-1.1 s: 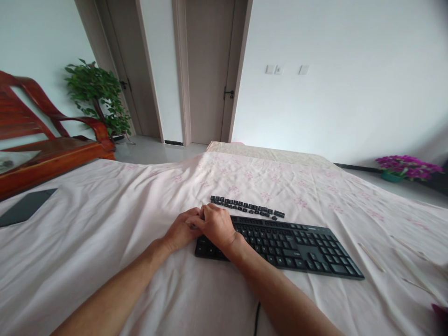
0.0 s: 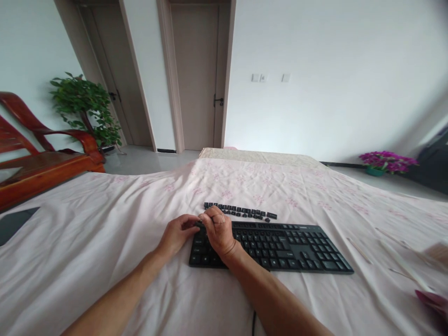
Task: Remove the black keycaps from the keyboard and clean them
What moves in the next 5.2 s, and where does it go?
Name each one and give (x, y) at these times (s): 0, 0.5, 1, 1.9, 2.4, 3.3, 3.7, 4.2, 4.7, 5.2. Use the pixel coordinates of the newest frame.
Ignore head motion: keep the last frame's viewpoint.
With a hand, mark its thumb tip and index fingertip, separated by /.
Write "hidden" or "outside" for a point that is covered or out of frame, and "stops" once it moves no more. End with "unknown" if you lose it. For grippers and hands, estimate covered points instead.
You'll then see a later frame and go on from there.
metal wire keycap puller: (212, 219) (254, 233) (256, 227) (256, 230) (241, 229) (208, 223) (213, 227) (227, 218) (231, 211) (233, 211)
wide black keycap: (198, 224) (199, 204) (207, 195) (206, 200) stops
small black keycap: hidden hidden hidden hidden hidden hidden hidden (200, 216) (212, 193) (211, 198)
left hand: (200, 227)/(200, 222) (197, 205)/(200, 199) (205, 195)/(209, 194) (204, 197)/(208, 196) (193, 206)/(198, 206) (205, 233)/(204, 236) (208, 234)/(208, 236) (201, 217)/(203, 213) (211, 193)/(213, 193) (212, 198)/(213, 198)
right hand: (203, 214)/(204, 221) (241, 224)/(238, 237) (248, 219)/(245, 233) (247, 222)/(241, 233) (230, 222)/(228, 227) (200, 223)/(200, 231) (208, 225)/(205, 235) (221, 216)/(211, 221) (231, 206)/(224, 209) (232, 204)/(224, 208)

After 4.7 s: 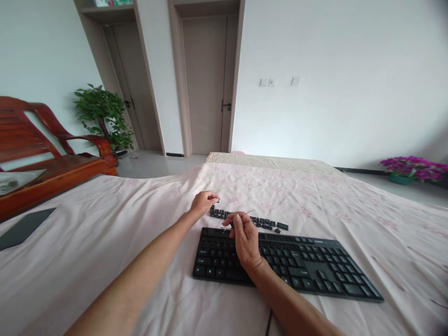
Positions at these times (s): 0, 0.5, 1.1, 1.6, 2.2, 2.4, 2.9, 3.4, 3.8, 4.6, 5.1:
metal wire keycap puller: (237, 221) (239, 221) (236, 223) (221, 233) (216, 236) (216, 235) (225, 235) (237, 228) (240, 223) stops
small black keycap: hidden hidden hidden hidden hidden hidden hidden hidden (214, 211) (221, 205) (221, 206)
left hand: (217, 200)/(218, 200) (218, 205)/(219, 205) (217, 203)/(218, 204) (215, 218)/(220, 215) (218, 248)/(212, 246) (219, 248)/(213, 247) (222, 240)/(219, 241) (219, 235)/(222, 232) (217, 213)/(217, 210) (222, 205)/(221, 204) (224, 204)/(223, 204)
right hand: (237, 215)/(229, 218) (238, 214)/(230, 217) (235, 214)/(227, 218) (219, 228)/(212, 240) (212, 234)/(210, 245) (213, 234)/(212, 246) (223, 230)/(216, 239) (234, 222)/(224, 226) (242, 215)/(233, 217) stops

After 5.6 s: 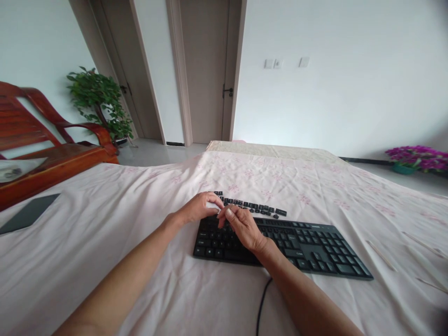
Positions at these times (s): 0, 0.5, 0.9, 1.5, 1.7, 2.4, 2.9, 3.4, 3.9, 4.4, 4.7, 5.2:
metal wire keycap puller: (226, 213) (220, 217) (219, 218) (225, 217) (225, 218) (233, 214) (246, 198) (255, 210) stops
small black keycap: hidden hidden hidden hidden hidden hidden (220, 215) (224, 190) (226, 195) stops
left hand: (220, 211)/(224, 209) (221, 231)/(218, 231) (222, 228)/(216, 230) (226, 230)/(220, 232) (227, 231)/(221, 232) (221, 222)/(226, 215) (222, 215)/(225, 212) (226, 189)/(229, 187) (229, 194)/(231, 193) (225, 189)/(227, 189) (223, 191)/(223, 191) (223, 193)/(223, 193)
right hand: (227, 210)/(218, 220) (221, 216)/(216, 229) (217, 218)/(215, 230) (224, 216)/(221, 228) (226, 218)/(221, 230) (233, 213)/(223, 213) (244, 194)/(234, 199) (253, 205)/(243, 210) stops

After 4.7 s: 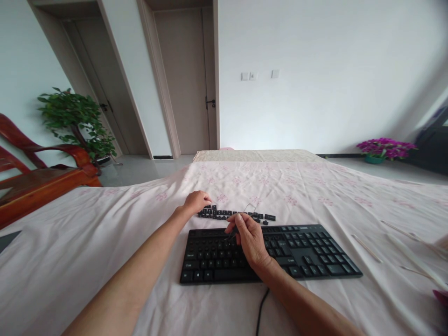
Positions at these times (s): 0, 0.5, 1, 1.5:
metal wire keycap puller: (241, 219) (241, 219) (240, 221) (227, 231)
left hand: (210, 203)/(211, 203) (211, 205)/(211, 205) (209, 198)/(210, 199) (210, 226)/(215, 224)
right hand: (237, 215)/(230, 221) (237, 215)/(229, 222) (236, 216)/(227, 223) (224, 225)/(214, 231)

